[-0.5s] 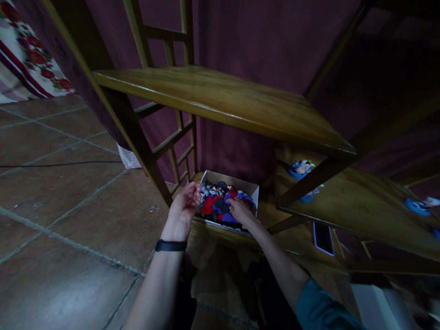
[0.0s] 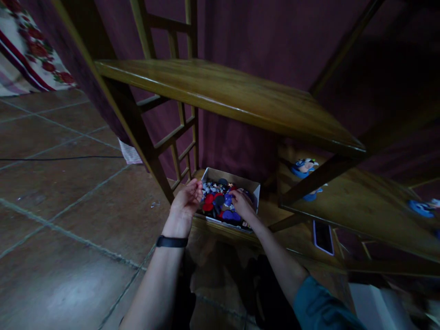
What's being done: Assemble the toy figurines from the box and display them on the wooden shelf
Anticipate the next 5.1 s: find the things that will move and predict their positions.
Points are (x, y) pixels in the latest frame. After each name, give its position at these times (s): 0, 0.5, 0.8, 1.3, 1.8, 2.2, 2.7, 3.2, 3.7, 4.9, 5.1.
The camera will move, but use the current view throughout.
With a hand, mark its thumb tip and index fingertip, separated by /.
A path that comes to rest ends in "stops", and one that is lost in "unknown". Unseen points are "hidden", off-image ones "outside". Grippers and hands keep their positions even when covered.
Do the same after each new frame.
purple and white toy figurine: (229, 199) (230, 199) (239, 189) (239, 192) (239, 191) (236, 188) (234, 188) stops
round purple figurine base: (229, 215) (229, 215) (229, 215) (229, 205) (229, 192) (225, 187) (226, 186) (226, 187) stops
left hand: (198, 187)/(197, 181) (213, 191)/(213, 186) (227, 203)/(230, 203) (228, 212)/(231, 212) (229, 193)/(225, 192) (224, 191)/(220, 189) (230, 191)/(225, 190) (230, 193)/(227, 189) stops
right hand: (233, 199)/(227, 195) (234, 202)/(230, 198) (239, 191)/(240, 186) (242, 188)/(241, 189) (242, 188)/(242, 186) (239, 189)/(239, 185) (235, 189)/(236, 185) (234, 191)/(235, 185) (232, 192)/(233, 187) stops

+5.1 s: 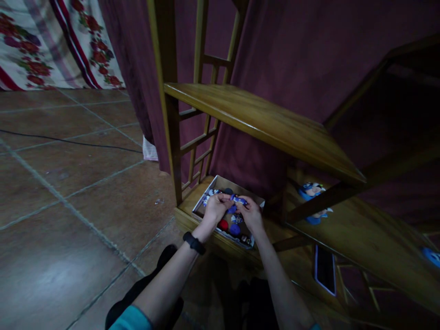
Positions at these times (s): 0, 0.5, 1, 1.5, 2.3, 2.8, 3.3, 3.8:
left hand: (235, 203)/(234, 200) (229, 201)/(228, 199) (230, 202)/(230, 201) (230, 201)/(228, 200) (229, 199)/(228, 198) (227, 199)/(227, 198) (231, 199)/(230, 194) (231, 198)/(231, 190)

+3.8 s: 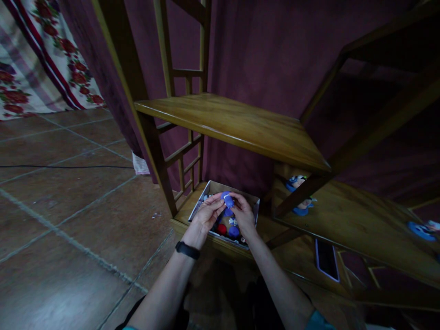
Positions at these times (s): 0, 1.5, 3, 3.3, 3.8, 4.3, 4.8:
left hand: (224, 202)/(223, 194) (222, 199)/(221, 201) (232, 210)/(231, 198) (231, 206)/(229, 195) (226, 202)/(225, 198) (225, 205)/(223, 199) (228, 206)/(225, 201)

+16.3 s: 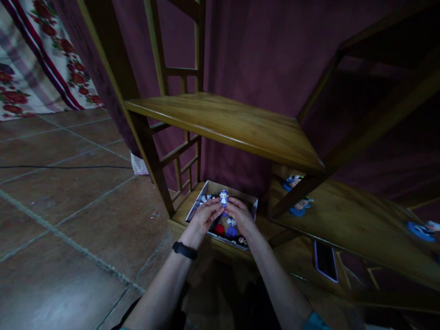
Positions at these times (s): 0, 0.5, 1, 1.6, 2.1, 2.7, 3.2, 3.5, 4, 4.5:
purple and white toy figurine: (223, 198) (226, 199) (225, 200) (234, 202) (236, 209) (237, 212) (234, 208) (227, 204) (225, 201) (225, 199)
left hand: (221, 206)/(220, 199) (228, 207)/(224, 198) (227, 209)/(227, 197) (226, 215)/(233, 199) (228, 217)/(235, 202) (229, 217)/(236, 204) (226, 216)/(233, 201) (227, 214)/(228, 199) (232, 210)/(229, 202) (230, 207)/(228, 204)
right hand: (227, 203)/(226, 198) (227, 206)/(227, 199) (228, 207)/(228, 200) (229, 211)/(232, 205) (228, 212)/(230, 207) (229, 212)/(230, 206) (228, 214)/(230, 208) (230, 210)/(230, 206) (233, 205)/(233, 202) (233, 205)/(233, 202)

